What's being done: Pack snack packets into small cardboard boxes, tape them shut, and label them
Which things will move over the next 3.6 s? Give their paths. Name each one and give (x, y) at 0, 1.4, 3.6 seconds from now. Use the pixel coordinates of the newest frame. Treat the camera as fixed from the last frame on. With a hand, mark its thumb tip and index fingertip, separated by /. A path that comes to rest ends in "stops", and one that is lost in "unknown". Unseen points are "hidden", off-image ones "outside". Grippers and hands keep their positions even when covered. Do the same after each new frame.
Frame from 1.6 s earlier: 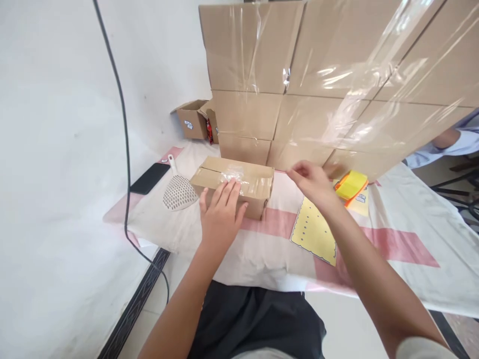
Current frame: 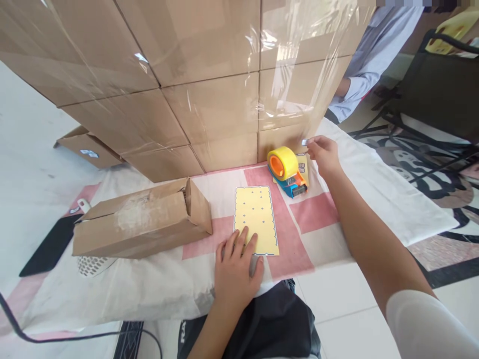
small white and blue label sticker: (305, 143) (192, 223) hidden
left hand: (258, 256)/(257, 235) (160, 236)/(146, 216) unknown
right hand: (305, 143)/(304, 145) (191, 220)/(199, 206) unknown

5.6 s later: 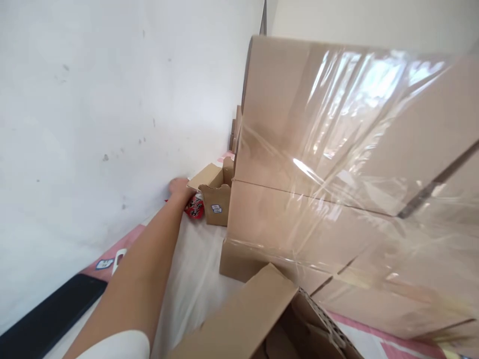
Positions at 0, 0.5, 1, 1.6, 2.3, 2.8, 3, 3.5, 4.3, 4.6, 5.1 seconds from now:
small brown cardboard box: (269, 321) (269, 321) (269, 321) (250, 336) outside outside outside outside stops
left hand: (194, 187)/(189, 183) (185, 178)/(169, 172) unknown

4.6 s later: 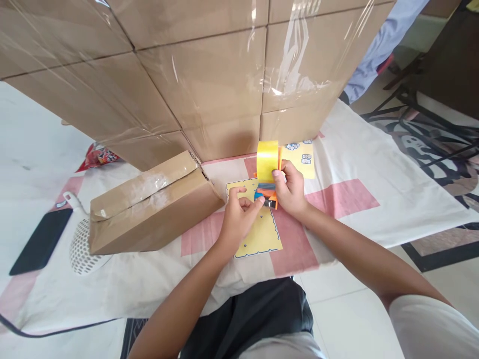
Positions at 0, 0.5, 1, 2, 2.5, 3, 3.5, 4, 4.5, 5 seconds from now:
small brown cardboard box: (152, 206) (152, 206) (152, 206) (152, 206) (152, 206) (152, 206) (152, 206) (143, 211) (154, 205) (133, 204)
blue and orange tape dispenser with yellow roll: (268, 174) (272, 171) (271, 172) (285, 175) (304, 155) (292, 169) (295, 162) stops
strip of clear tape: hidden hidden (268, 194) (287, 208) (277, 204) (208, 226) (129, 222) (104, 208) (128, 195) (123, 187)
left hand: (262, 196)/(255, 194) (268, 196)/(270, 209) (269, 202)/(271, 218) (283, 212)/(272, 228) (275, 210)/(271, 226) (211, 235)/(224, 246) (142, 228)/(169, 228) (133, 240)/(121, 228) (163, 226)/(153, 205) (161, 223)/(148, 211)
right hand: (275, 168)/(276, 175) (286, 160)/(282, 173) (291, 150)/(286, 168) (296, 149)/(298, 163) (337, 136)/(321, 154) (301, 152)/(292, 160) (118, 211)/(141, 214) (116, 185)/(143, 188) (152, 183)/(151, 153) (340, 147)/(341, 155)

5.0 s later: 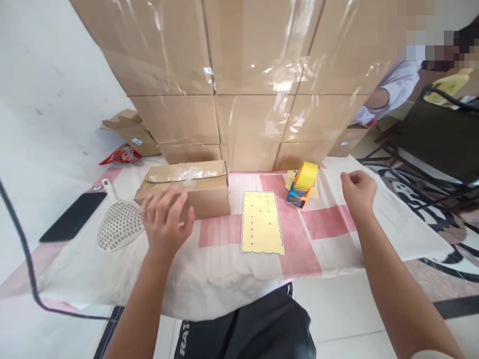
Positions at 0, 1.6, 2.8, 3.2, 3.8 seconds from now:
small brown cardboard box: (186, 189) (191, 187) (210, 209) (341, 190) (374, 163)
small white and blue label sticker: hidden (229, 193) (248, 220) hidden hidden
strip of clear tape: (183, 176) (189, 177) (209, 205) (354, 173) hidden
left hand: (197, 210)/(197, 196) (161, 211)/(156, 196) (181, 213)/(165, 215) (172, 221)/(161, 215) (183, 215)/(173, 208)
right hand: (339, 175)/(340, 181) (228, 193)/(226, 170) (227, 247)/(255, 182) (348, 240)/(424, 189) (363, 174)/(417, 161)

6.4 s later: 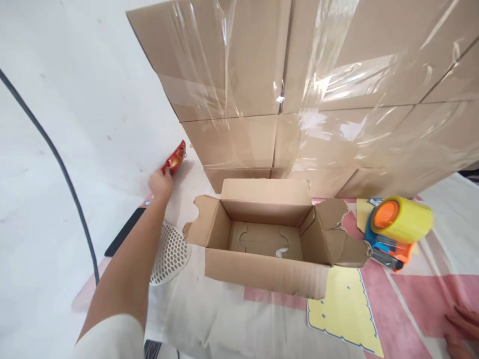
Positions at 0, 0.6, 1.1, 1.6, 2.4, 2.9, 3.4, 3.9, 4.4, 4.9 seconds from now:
small cardboard box with notched flaps: (266, 237) (266, 237) (260, 234) (265, 224) (269, 233) (267, 228) (266, 233) (260, 229) stops
blue and orange tape dispenser with yellow roll: (397, 231) (397, 231) (397, 231) (397, 231) (397, 231) (397, 231) (375, 234) (353, 236) (351, 230) (361, 230)
red snack packet: (174, 160) (259, 222) (274, 248) hidden hidden hidden hidden hidden hidden hidden
left hand: (170, 169)/(168, 169) (212, 212)/(214, 203) (210, 237)/(191, 199) (225, 237)/(215, 214) (242, 240)/(211, 184) (264, 247)/(258, 218) (266, 256)/(262, 235) (358, 265)/(331, 258) (357, 264)/(327, 254) (365, 278)/(341, 271)

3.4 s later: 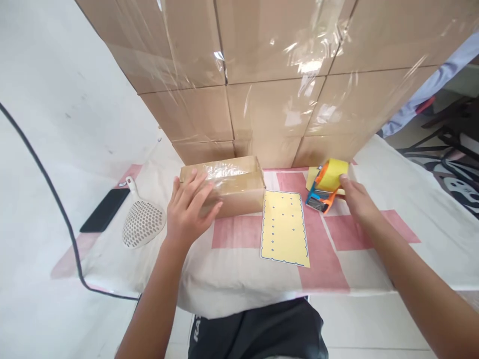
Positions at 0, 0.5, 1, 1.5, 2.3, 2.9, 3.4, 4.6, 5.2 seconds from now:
blue and orange tape dispenser with yellow roll: (313, 186) (297, 190) (295, 185) (302, 184) (308, 193) (313, 185) (324, 180) (308, 181) (308, 181)
strip of clear tape: hidden hidden hidden (294, 210) (310, 217) (305, 211) (304, 222) (217, 182) (211, 170)
left hand: (222, 205)/(219, 189) (297, 209)/(281, 209) (293, 206)/(276, 205) (296, 213)/(282, 212) (309, 220)/(297, 219) (307, 216)/(303, 236) (304, 226)/(304, 245) (214, 202)/(209, 192) (221, 196)/(216, 177)

